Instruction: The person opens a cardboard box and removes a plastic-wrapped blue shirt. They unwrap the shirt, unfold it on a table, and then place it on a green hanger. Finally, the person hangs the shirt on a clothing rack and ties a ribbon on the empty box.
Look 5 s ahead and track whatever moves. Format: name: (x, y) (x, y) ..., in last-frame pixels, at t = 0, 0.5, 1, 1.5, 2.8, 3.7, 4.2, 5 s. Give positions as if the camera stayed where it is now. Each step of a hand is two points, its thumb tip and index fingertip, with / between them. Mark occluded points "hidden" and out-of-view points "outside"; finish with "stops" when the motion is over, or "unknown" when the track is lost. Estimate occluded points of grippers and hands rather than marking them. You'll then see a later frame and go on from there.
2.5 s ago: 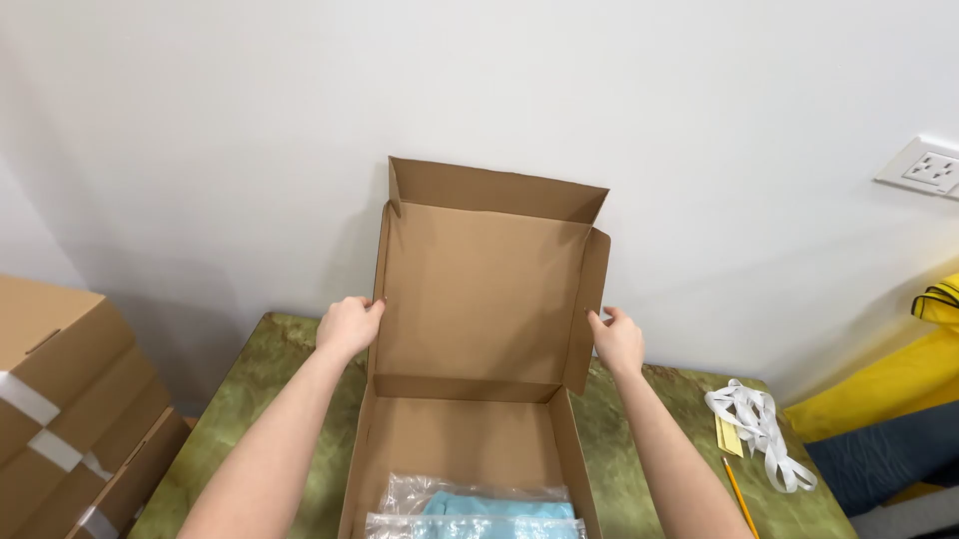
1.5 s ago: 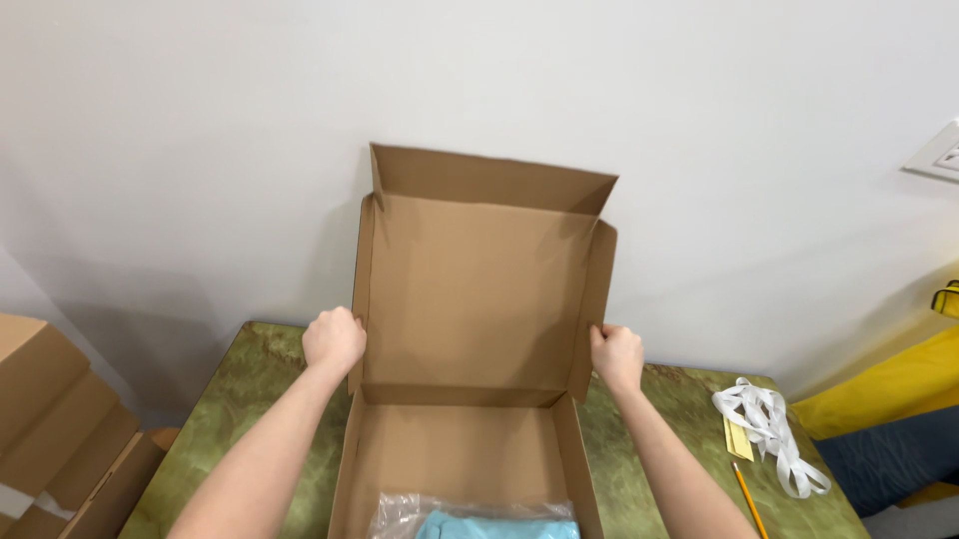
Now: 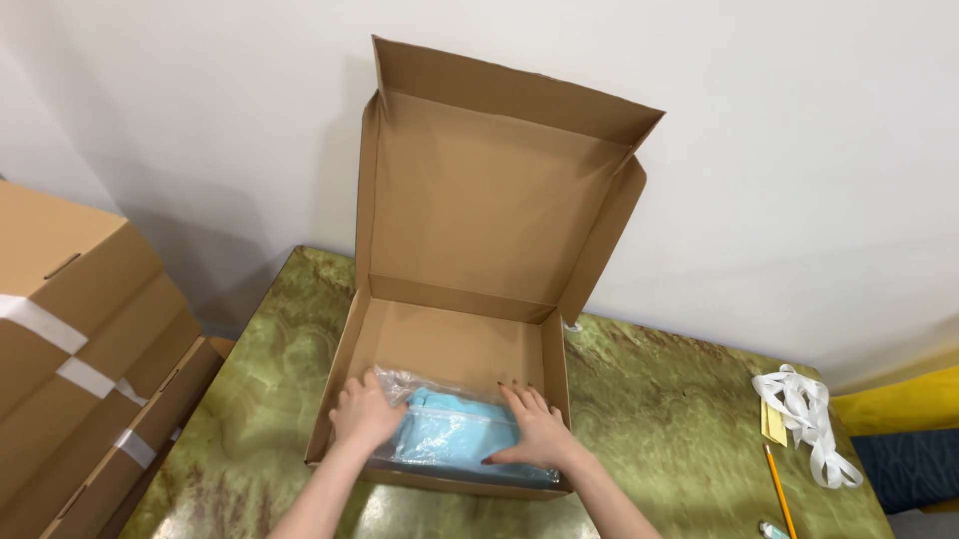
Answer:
brown cardboard box with hinged lid: (462, 299) (462, 299) (462, 299) (462, 299) (462, 299) (464, 301) (461, 308) (455, 393)
clear plastic zip bag: (453, 431) (447, 434) (448, 428) (495, 374) outside hidden hidden outside
folded light blue shirt: (468, 433) (461, 437) (460, 430) (513, 382) outside hidden hidden outside
left hand: (410, 401)/(370, 374) (391, 422)/(375, 424) (386, 406)/(382, 414) (434, 342)/(425, 346) (629, 477)/(620, 448) (372, 218)/(351, 225) (362, 244)/(357, 268) (274, 462)/(281, 387)
right hand: (484, 464)/(502, 384) (481, 476)/(500, 416) (477, 469)/(502, 411) (539, 430)/(559, 368) outside/(718, 537) (586, 242)/(591, 252) (597, 282)/(586, 302) (624, 472)/(639, 425)

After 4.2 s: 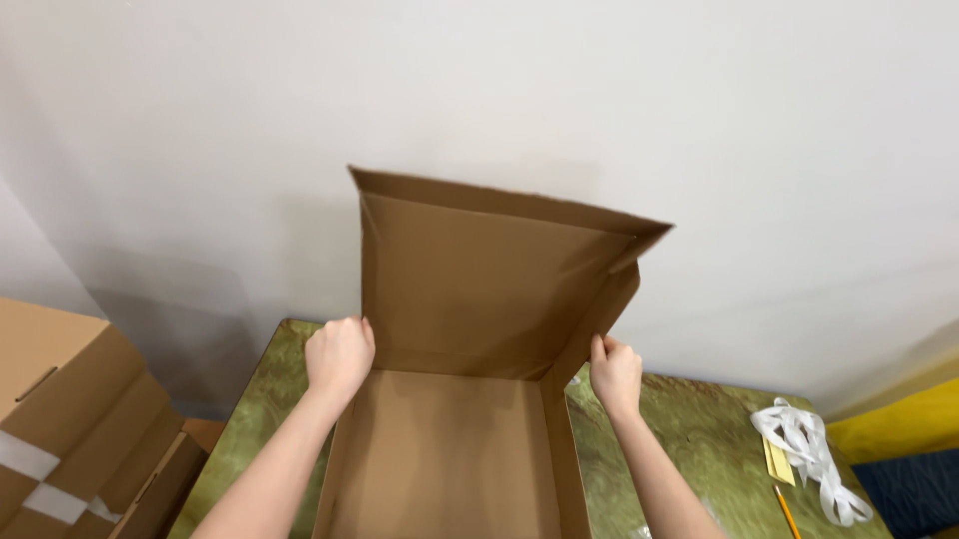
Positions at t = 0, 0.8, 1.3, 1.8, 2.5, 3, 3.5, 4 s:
brown cardboard box with hinged lid: (465, 377) (472, 480) (459, 502) (460, 483) (465, 524) (507, 514) (515, 492) (520, 489)
left hand: (362, 323)/(356, 347) outside/(290, 497) outside outside/(385, 524) outside/(287, 517) outside/(264, 463) (307, 484)/(311, 459) (314, 474)/(314, 456)
right hand: (597, 340)/(589, 361) outside/(663, 495) outside outside/(538, 521) outside outside/(702, 488) (713, 483)/(698, 499) (715, 480)/(714, 525)

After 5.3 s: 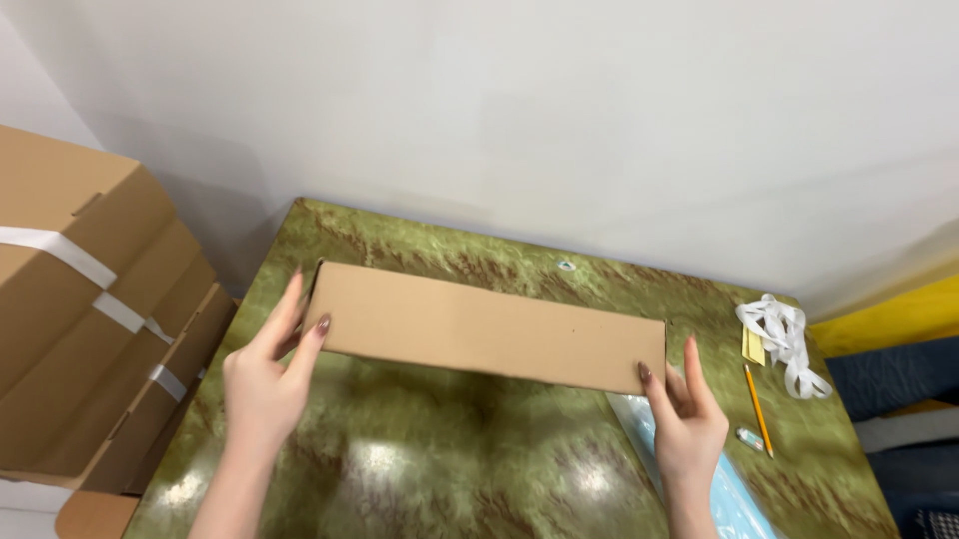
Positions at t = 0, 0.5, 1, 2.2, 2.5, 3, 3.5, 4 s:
brown cardboard box with hinged lid: (489, 326) (454, 347) (443, 346) (371, 262) stops
clear plastic zip bag: (722, 487) (722, 487) (722, 487) (722, 487) (722, 487) (776, 445) (906, 528) outside
folded light blue shirt: (728, 497) (728, 497) (728, 497) (728, 497) (728, 497) (772, 468) (850, 525) outside
left hand: (324, 331)/(297, 276) (334, 409)/(301, 375) (308, 431)/(276, 408) (297, 467)/(265, 440) (344, 450)/(316, 417) (525, 473)/(516, 430) (603, 500)/(577, 463) (642, 511)/outside
right hand: (646, 379)/(693, 343) (550, 467)/(591, 417) (498, 451)/(536, 385) (418, 344)/(462, 295) (477, 423)/(511, 386) (656, 480)/(677, 451) (717, 500)/(737, 508) (689, 523)/(683, 498)

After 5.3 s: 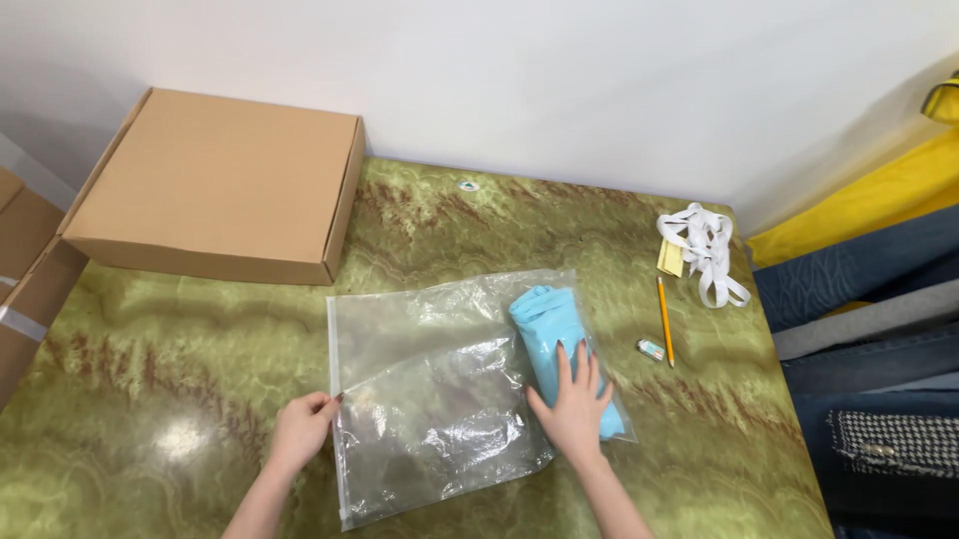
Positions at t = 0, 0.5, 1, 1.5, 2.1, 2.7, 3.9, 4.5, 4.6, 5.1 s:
clear plastic zip bag: (468, 389) (441, 349) (400, 360) (340, 405) (317, 433) (312, 458) (305, 443) (307, 418) (319, 417) (333, 412)
folded light blue shirt: (568, 361) (561, 334) (552, 330) (548, 339) stops
left hand: (338, 396)/(331, 424) (363, 366)/(367, 378) (372, 427)/(374, 443) (373, 426)/(376, 453) (376, 454)/(375, 450) (389, 463)/(374, 463) (366, 398)/(354, 400) (355, 383)/(342, 389) (341, 380)/(346, 375) (336, 356)/(338, 343)
right hand: (528, 388)/(562, 345) (543, 338)/(574, 307) (512, 353)/(536, 313) (386, 455)/(399, 466) (387, 459)/(402, 470) (384, 462)/(400, 474) (366, 452)/(394, 444) (376, 437)/(396, 450) (374, 446)/(405, 458) (389, 461)/(425, 469)

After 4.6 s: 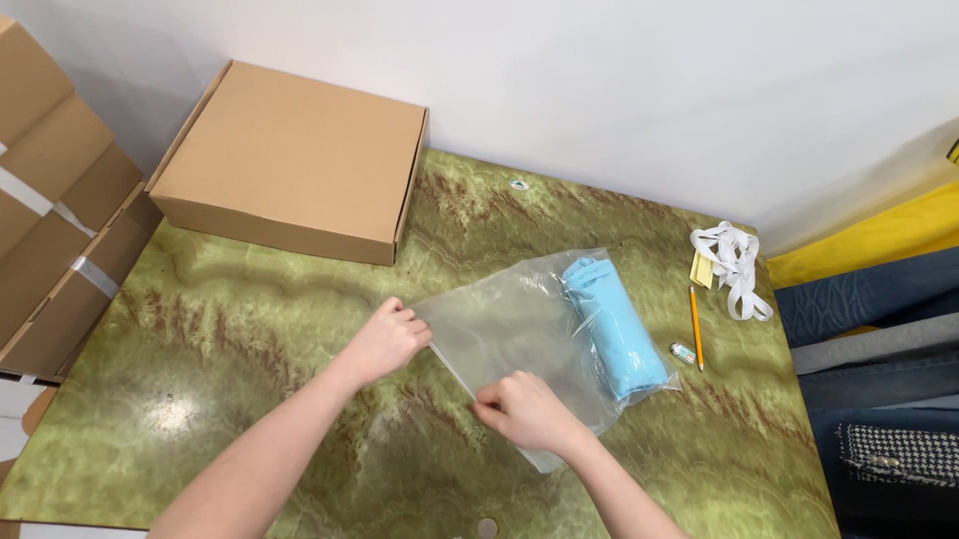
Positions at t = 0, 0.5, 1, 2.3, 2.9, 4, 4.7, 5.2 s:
clear plastic zip bag: (539, 347) (543, 352) (538, 353) (532, 359) (536, 359) (518, 329) (523, 336) (519, 358)
folded light blue shirt: (614, 326) (614, 326) (614, 326) (614, 326) (614, 326) (613, 325) (524, 360) (395, 405)
left hand: (422, 348)/(427, 344) (416, 326)/(416, 314) (423, 348)/(421, 350) (468, 394)/(462, 373) (490, 389)/(502, 368) (614, 344)/(656, 327) (540, 395)/(578, 345) (445, 427)/(435, 359)
right hand: (475, 405)/(509, 416) (491, 420)/(532, 427) (475, 420)/(513, 432) (468, 415)/(488, 436) (497, 412)/(514, 426) (668, 357)/(668, 354) (667, 362)/(664, 371) (662, 363)/(663, 367)

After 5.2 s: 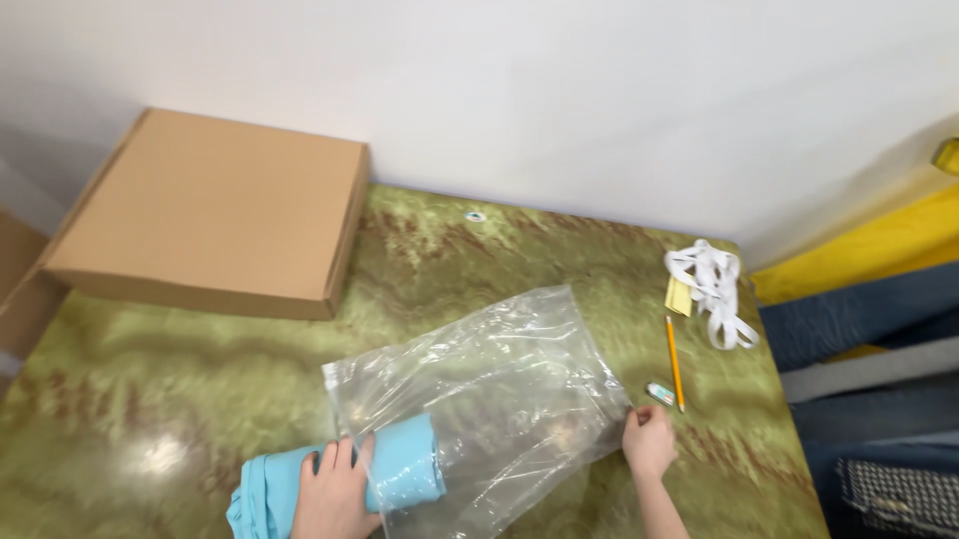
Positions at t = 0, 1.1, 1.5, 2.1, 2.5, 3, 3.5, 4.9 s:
clear plastic zip bag: (479, 412) (478, 421) (469, 414) (472, 389) (471, 387) (471, 408) (469, 436) (388, 484)
folded light blue shirt: (339, 479) (193, 454) stops
left hand: (384, 513)/(369, 435) (316, 448)/(287, 415) (381, 428)/(359, 385) (379, 423)/(360, 379) (379, 421)/(359, 376) (379, 425)/(361, 380) (374, 435)/(358, 390) (339, 463)/(318, 413)
right hand: (634, 413)/(636, 417) (500, 416)/(531, 389) (496, 409)/(528, 380) (505, 321)/(534, 296) (525, 324)/(552, 304) (599, 433)/(630, 424) (615, 466)/(628, 484) outside

